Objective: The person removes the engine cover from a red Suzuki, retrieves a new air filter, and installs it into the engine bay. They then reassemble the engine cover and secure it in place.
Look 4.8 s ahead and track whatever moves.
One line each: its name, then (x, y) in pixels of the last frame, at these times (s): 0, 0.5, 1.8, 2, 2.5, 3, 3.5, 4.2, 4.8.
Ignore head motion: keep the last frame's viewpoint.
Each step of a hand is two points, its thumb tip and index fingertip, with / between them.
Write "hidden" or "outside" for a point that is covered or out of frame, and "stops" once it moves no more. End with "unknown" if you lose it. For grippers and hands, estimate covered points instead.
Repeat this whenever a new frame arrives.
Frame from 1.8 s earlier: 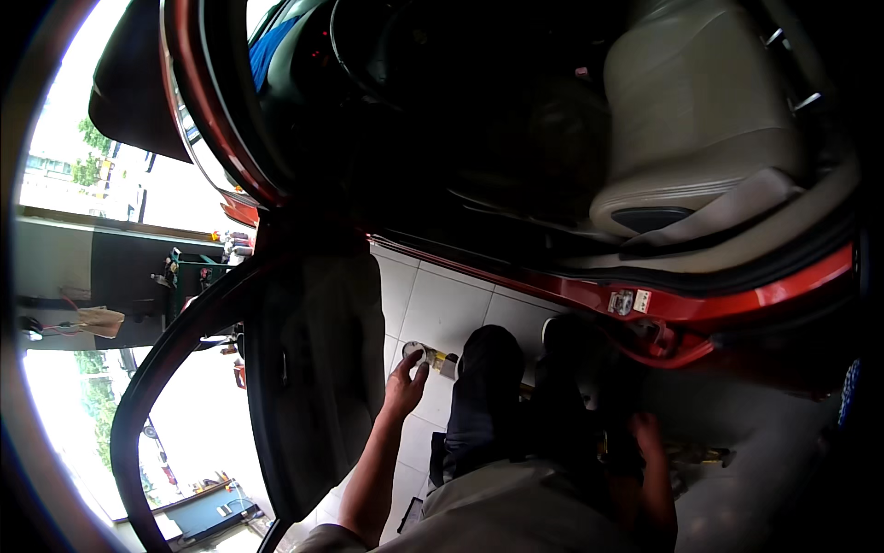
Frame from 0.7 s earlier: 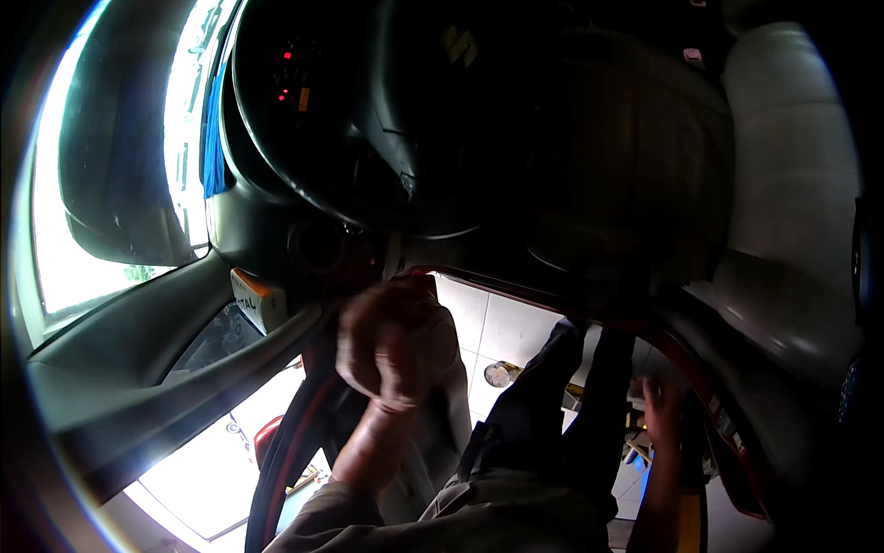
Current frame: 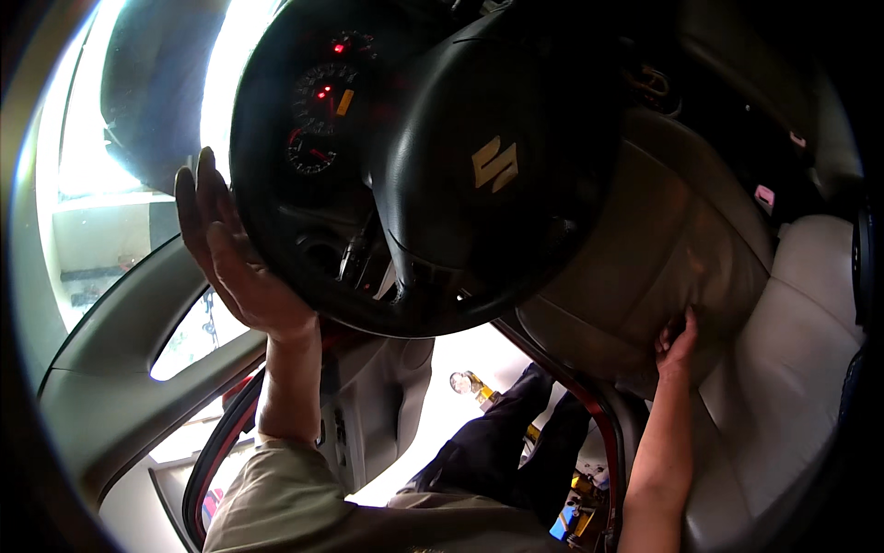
left hand: (241, 224)/(203, 185) (263, 224)/(227, 172) (222, 257)/(209, 198) (222, 260)/(210, 201) (222, 256)/(219, 193) (223, 256)/(227, 192) (224, 257)/(226, 193) (259, 206)/(252, 162) (284, 222)/(251, 176)
right hand: (693, 306)/(678, 323) (691, 308)/(676, 325) (688, 311)/(673, 330) (688, 312)/(674, 330) (688, 311)/(673, 330) (687, 311)/(673, 330) (688, 313)/(673, 331) (686, 311)/(672, 322) (513, 53)/(512, 82)

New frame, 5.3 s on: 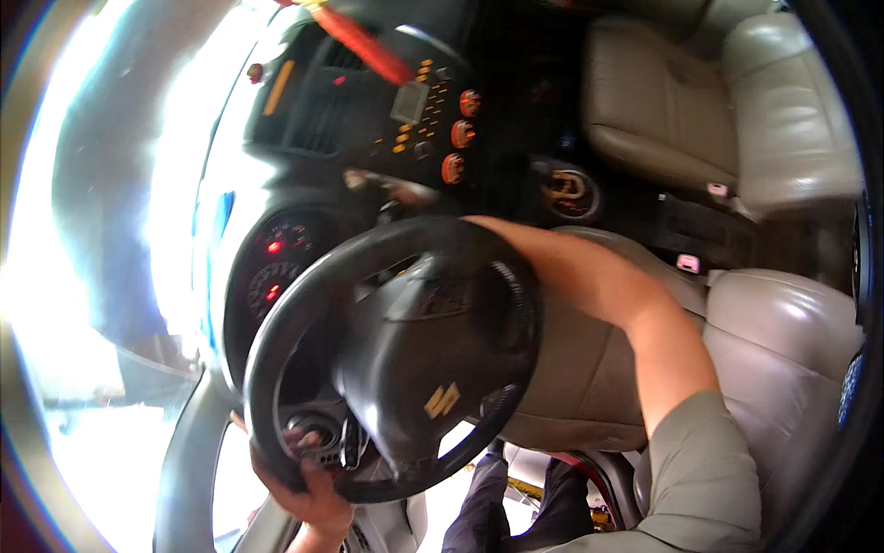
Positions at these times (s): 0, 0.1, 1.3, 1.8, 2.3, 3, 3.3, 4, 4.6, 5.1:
left hand: (299, 460)/(254, 431) (292, 462)/(248, 438) (326, 470)/(296, 439) unknown
right hand: (422, 240)/(432, 263) (402, 245)/(416, 266) (639, 369)/(630, 374) (629, 485)/(620, 485) outside outside outside (361, 545)/(364, 542) (358, 536)/(363, 536) (375, 544)/(377, 548)

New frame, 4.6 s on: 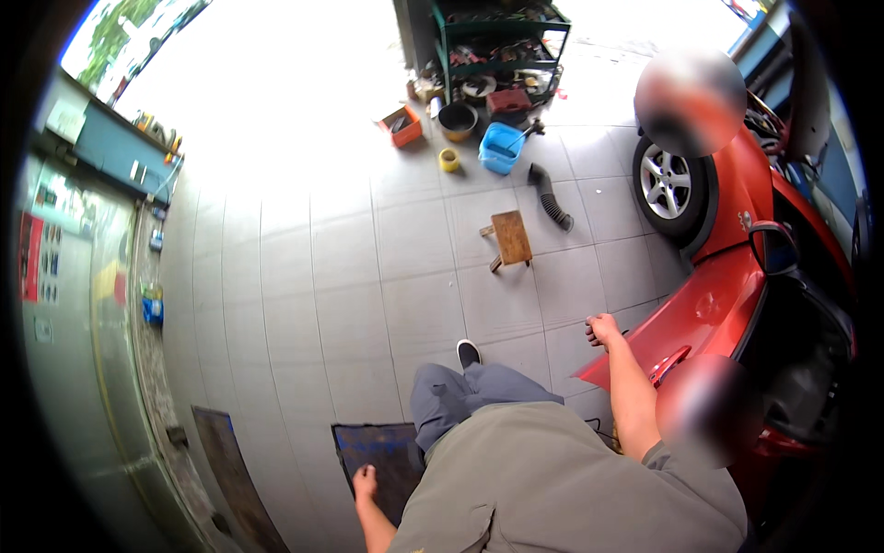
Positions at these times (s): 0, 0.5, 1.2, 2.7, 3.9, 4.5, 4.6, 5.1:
left hand: (373, 465)/(369, 464) (298, 302)/(299, 304) (438, 202)/(432, 209) (570, 50)/(564, 55) (606, 8)/(603, 10) (682, 13)/(680, 14) (684, 17)/(682, 19) (681, 37)/(677, 35)
right hand: (591, 320)/(591, 326) (607, 347)/(601, 355) (656, 263)/(652, 268) (680, 61)/(681, 66) (702, 58)/(701, 60) (716, 77)/(714, 77) (722, 84)/(719, 83) (755, 103)/(753, 103)

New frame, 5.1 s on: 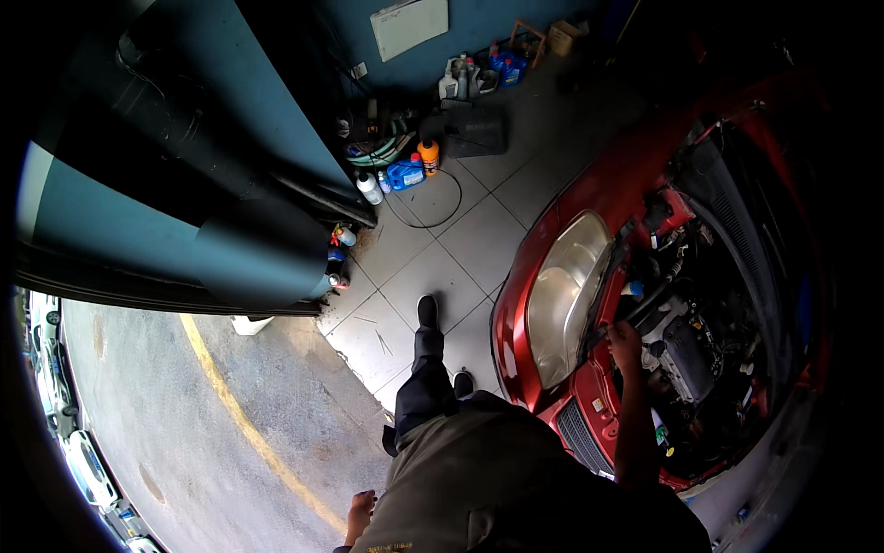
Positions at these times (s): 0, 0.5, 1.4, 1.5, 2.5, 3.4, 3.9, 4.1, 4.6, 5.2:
black Suzuki engine cover (air filter housing): (474, 133) (474, 133) (474, 133) (474, 133) (475, 136) (519, 139) stops
white pleated air filter with black frame: hidden (458, 109) (458, 109) (458, 109) (458, 109) (458, 109) (458, 109) (453, 117) (453, 125) (469, 130)
left hand: (373, 486)/(375, 491) (310, 217)/(306, 214) (382, 142)/(377, 147) (392, 128)/(388, 132) (443, 136)/(434, 127) (503, 131)/(497, 133) (459, 116)/(454, 118) (446, 114)/(431, 117) (447, 122)/(432, 126) (462, 132)/(449, 125)
right hand: (610, 325)/(608, 330) (604, 267)/(604, 275) (577, 136)/(582, 142) (571, 134)/(575, 140) (526, 140)/(526, 142) (499, 136)/(505, 143) (502, 142)/(507, 152) (503, 137)/(509, 149) (518, 129)/(519, 142) (522, 130)/(519, 141)

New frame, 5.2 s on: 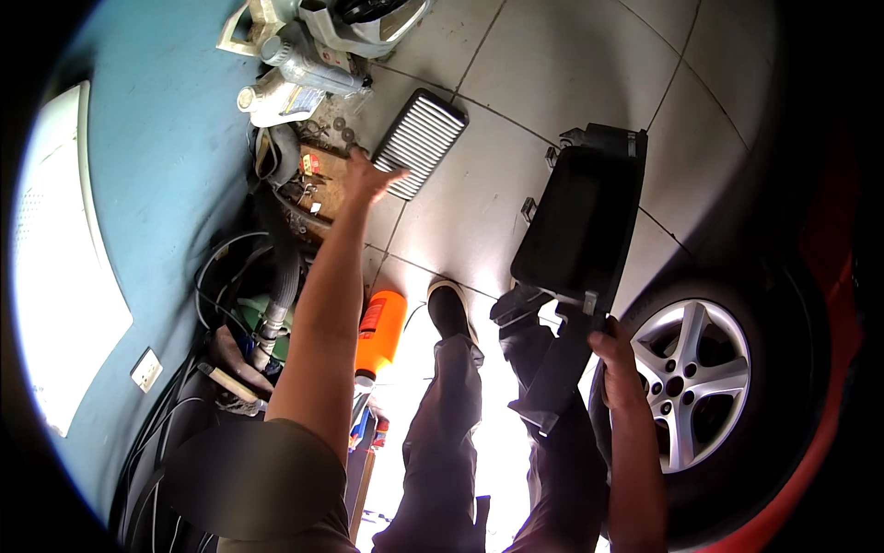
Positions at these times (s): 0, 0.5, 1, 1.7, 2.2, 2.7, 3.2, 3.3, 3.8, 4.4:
black Suzuki engine cover (air filter housing): (580, 249) (577, 383) hidden outside outside outside outside outside outside outside
white pleated air filter with black frame: (418, 142) (356, 366) (279, 412) (482, 528) outside outside (635, 540) (636, 541) outside outside
left hand: (405, 171)/(365, 151) (371, 415)/(358, 399) (277, 464)/(262, 420) outside outside outside outside/(638, 552) outside outside outside
right hand: (593, 339)/(582, 312) (607, 471)/(582, 443) unknown

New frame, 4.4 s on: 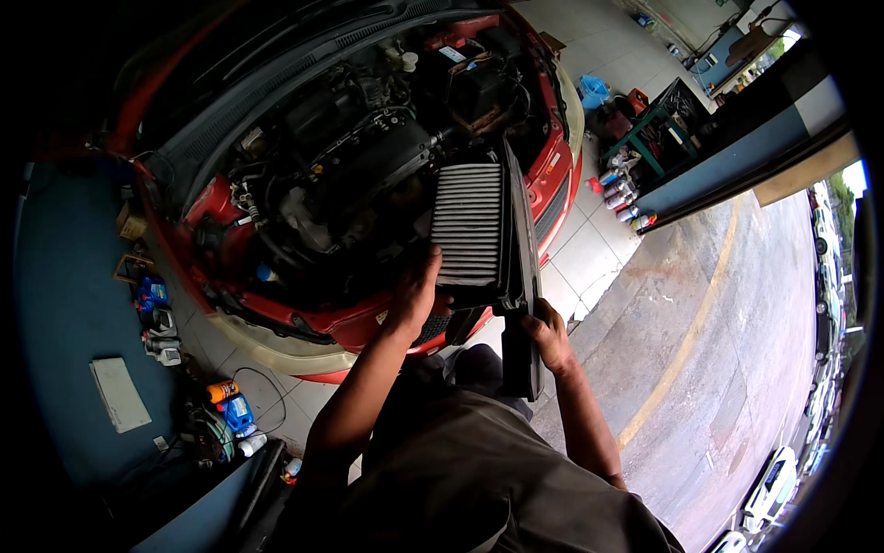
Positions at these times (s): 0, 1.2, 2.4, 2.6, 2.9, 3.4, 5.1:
black Suzuki engine cover (air filter housing): (518, 260) (484, 220) (489, 230) (491, 230) stops
white pleated air filter with black frame: (468, 227) (423, 190) (426, 215) (427, 214) (426, 211) (434, 208) (437, 232)
left hand: (434, 248)/(440, 249) (450, 233)/(422, 212) (442, 233)/(430, 231) (441, 236)/(426, 232) (444, 239)/(427, 232) (451, 233)/(437, 228) (452, 298)/(441, 267)
right hand: (527, 319)/(521, 305) (480, 295)/(502, 277) (476, 299)/(499, 284) (473, 303)/(497, 286) (471, 304)/(496, 286) (472, 303)/(498, 286) (470, 295)/(493, 278)

